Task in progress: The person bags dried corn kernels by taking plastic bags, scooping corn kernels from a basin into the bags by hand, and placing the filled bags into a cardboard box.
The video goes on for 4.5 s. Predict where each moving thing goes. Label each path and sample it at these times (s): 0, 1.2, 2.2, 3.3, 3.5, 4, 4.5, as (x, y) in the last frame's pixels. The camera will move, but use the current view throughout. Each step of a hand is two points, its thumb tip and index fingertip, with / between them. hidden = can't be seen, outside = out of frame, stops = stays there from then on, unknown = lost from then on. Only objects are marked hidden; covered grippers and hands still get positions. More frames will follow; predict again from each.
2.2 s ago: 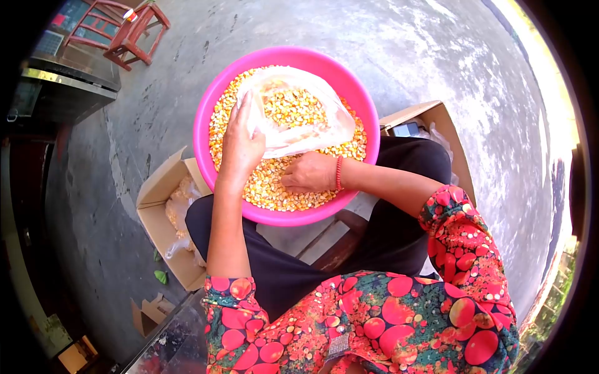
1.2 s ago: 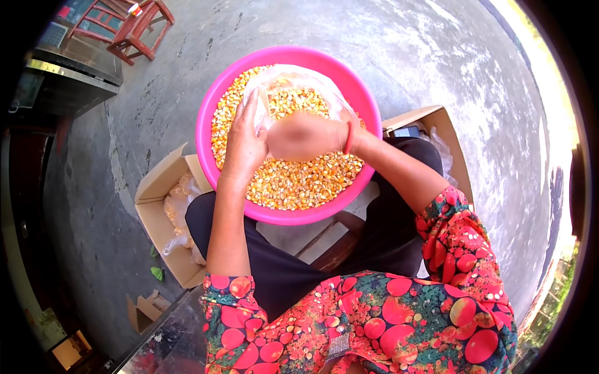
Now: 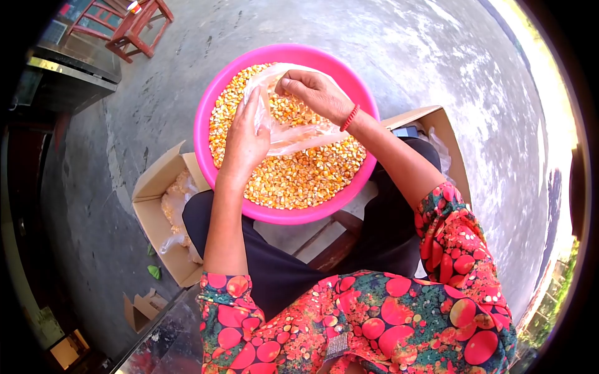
right hand: (283, 81)/(279, 90) (283, 191)/(287, 182) (283, 122)/(282, 122) (270, 181)/(284, 183) (278, 113)/(285, 127) (288, 94)/(296, 100) (278, 177)/(281, 171)

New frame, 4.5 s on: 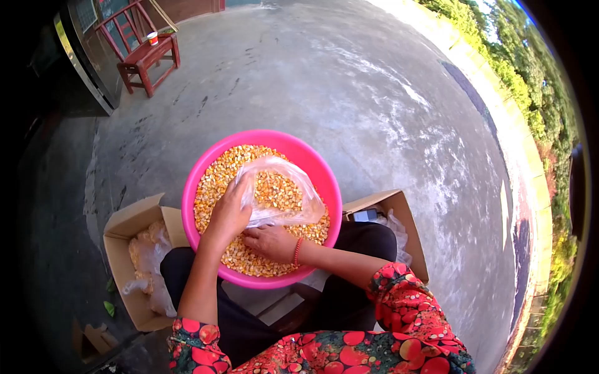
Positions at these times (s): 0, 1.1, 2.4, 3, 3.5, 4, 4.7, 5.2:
right hand: (251, 247)/(254, 242) (273, 166)/(267, 174) (259, 192)/(261, 207) (257, 244)/(254, 248) (255, 259)/(256, 254) (253, 235)/(257, 242) (238, 228)/(229, 209) (253, 258)/(250, 257)

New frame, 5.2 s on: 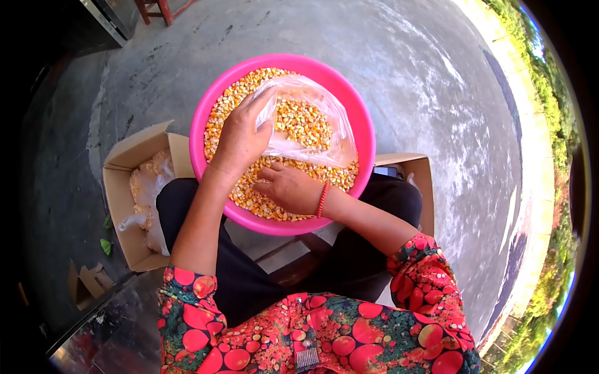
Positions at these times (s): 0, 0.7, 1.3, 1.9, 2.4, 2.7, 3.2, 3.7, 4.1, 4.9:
clear plastic bag of corn kernels: (303, 122) (304, 122) (295, 119) (301, 117) (301, 117) (295, 117) (306, 106) (311, 109) (319, 114) (312, 110)
right hand: (267, 197)/(264, 195) (263, 184)/(268, 182) (288, 93)/(285, 95) (265, 198)/(266, 188) (266, 180)/(270, 183) (300, 92)/(291, 100) (337, 113)/(333, 78) (330, 114)/(329, 109) (268, 183)/(266, 174) (278, 163)/(284, 168)

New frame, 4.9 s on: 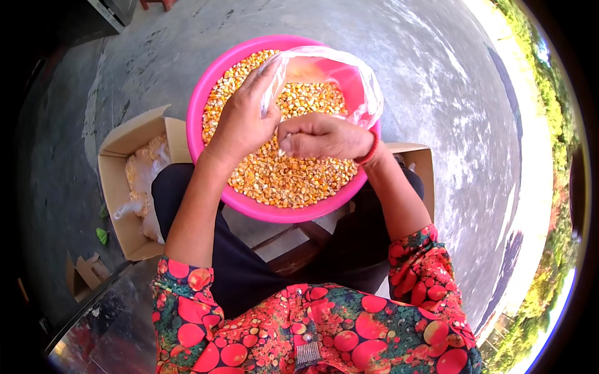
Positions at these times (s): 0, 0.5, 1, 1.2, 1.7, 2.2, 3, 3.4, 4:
clear plastic bag of corn kernels: (318, 92) (323, 89) (322, 100) (323, 99) (321, 95) (308, 91) (285, 87) (295, 93) (313, 105)
left hand: (269, 102)/(280, 57) (272, 107)/(285, 62) (273, 111)/(287, 66) (272, 111)/(288, 65) (269, 108)/(283, 64) (263, 97)/(265, 56) (220, 67)/(216, 34) (272, 102)/(258, 32) (317, 136)/(307, 77)
right hand: (282, 147)/(288, 153) (300, 126)/(294, 132) (259, 184)/(260, 175) (263, 180)/(264, 174) (300, 106)/(292, 114) (362, 69)/(363, 55) (371, 47)/(357, 34) (335, 52)/(323, 50) (349, 46)/(333, 33)

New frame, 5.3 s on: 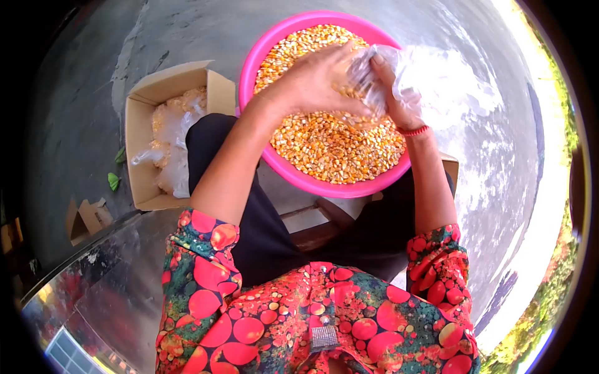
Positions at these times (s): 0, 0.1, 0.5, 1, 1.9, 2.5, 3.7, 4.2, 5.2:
clear plastic bag of corn kernels: (398, 86) (392, 99) (355, 124) (345, 93) (117, 155) (163, 149) (176, 129) (176, 129) hidden
left hand: (361, 106)/(344, 36) (371, 119)/(367, 60) (376, 111)/(388, 79) (363, 77)/(364, 78) (103, 143)/(110, 141) (164, 165)/(138, 150) (179, 134)/(178, 131) (206, 169)/(204, 159) (191, 120)/(199, 105)
right hand: (372, 64)/(370, 66) (345, 77)/(343, 67) (335, 103)/(327, 84) (429, 53)/(424, 39) (405, 61)/(388, 54) (379, 71)/(366, 68) (351, 81)/(342, 85) (350, 84)/(342, 86) (447, 221)/(447, 217)

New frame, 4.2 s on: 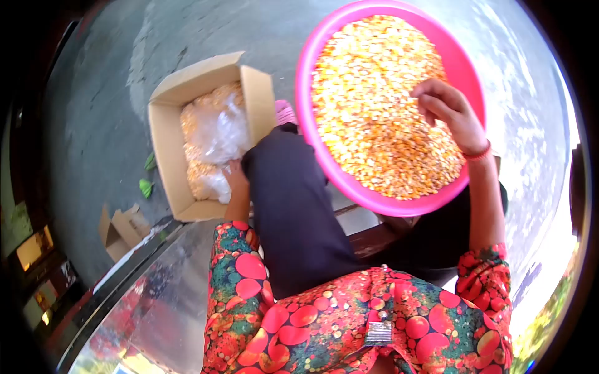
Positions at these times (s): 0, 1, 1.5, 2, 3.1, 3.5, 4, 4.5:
empty clear plastic bag: hidden (444, 191) (444, 191) (444, 191) (449, 194) (495, 201) (425, 189) (410, 145)
left hand: (248, 170)/(244, 160) (249, 153)/(256, 131) (414, 222)/(431, 205) (411, 222)/(429, 202) (409, 219)/(429, 202) (432, 224)/(442, 202) (455, 255)/(458, 248) (440, 260)/(446, 256)
right hand: (423, 97)/(414, 97) (490, 220)/(490, 216) (433, 224)/(430, 218) (451, 240)/(450, 238) (469, 231)/(470, 228) (529, 243)/(529, 239) (504, 227)/(503, 221) (451, 253)/(462, 241)

